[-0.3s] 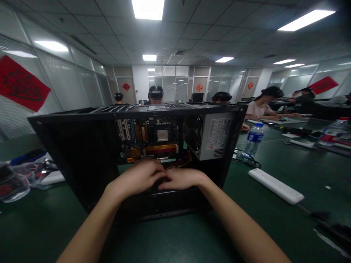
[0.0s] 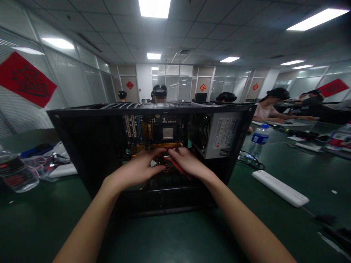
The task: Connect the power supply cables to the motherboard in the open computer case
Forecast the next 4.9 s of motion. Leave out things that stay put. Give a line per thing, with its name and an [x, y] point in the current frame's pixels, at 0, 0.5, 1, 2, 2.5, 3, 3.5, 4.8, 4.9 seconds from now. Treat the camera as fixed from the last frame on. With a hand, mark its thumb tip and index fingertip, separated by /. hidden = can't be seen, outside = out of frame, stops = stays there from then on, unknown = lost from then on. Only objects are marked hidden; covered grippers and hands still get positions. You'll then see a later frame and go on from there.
multicolored power supply cable bundle: [174, 164] [170, 169] [167, 171] [168, 166] [169, 163] [174, 166] [165, 169] stops
left hand: [166, 167]/[169, 152] [165, 160]/[166, 153] [168, 156]/[167, 145] [167, 148]/[165, 138] [171, 147]/[168, 138] [174, 147]/[173, 143] [160, 150]/[160, 155] [163, 158]/[161, 161] [163, 160]/[163, 163]
right hand: [169, 150]/[167, 158] [170, 146]/[171, 161] [166, 157]/[165, 175] [174, 144]/[182, 159] [177, 143]/[172, 152] [178, 145]/[179, 157] [171, 150]/[173, 150] [169, 157]/[172, 162] [169, 158]/[172, 163]

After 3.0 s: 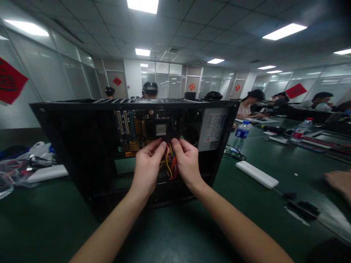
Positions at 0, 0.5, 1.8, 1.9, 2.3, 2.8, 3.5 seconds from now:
multicolored power supply cable bundle: [170, 159] [159, 164] stops
left hand: [168, 142]/[166, 139] [153, 147]/[153, 152] [156, 155]/[154, 158] [157, 157]/[156, 160] [155, 158]/[154, 161] [156, 158]/[156, 160] [156, 155]/[154, 158]
right hand: [172, 140]/[173, 152] [164, 147]/[166, 147] [162, 154]/[166, 158] [162, 154]/[166, 159] [164, 154]/[167, 158] [165, 154]/[165, 159] [160, 152]/[159, 157]

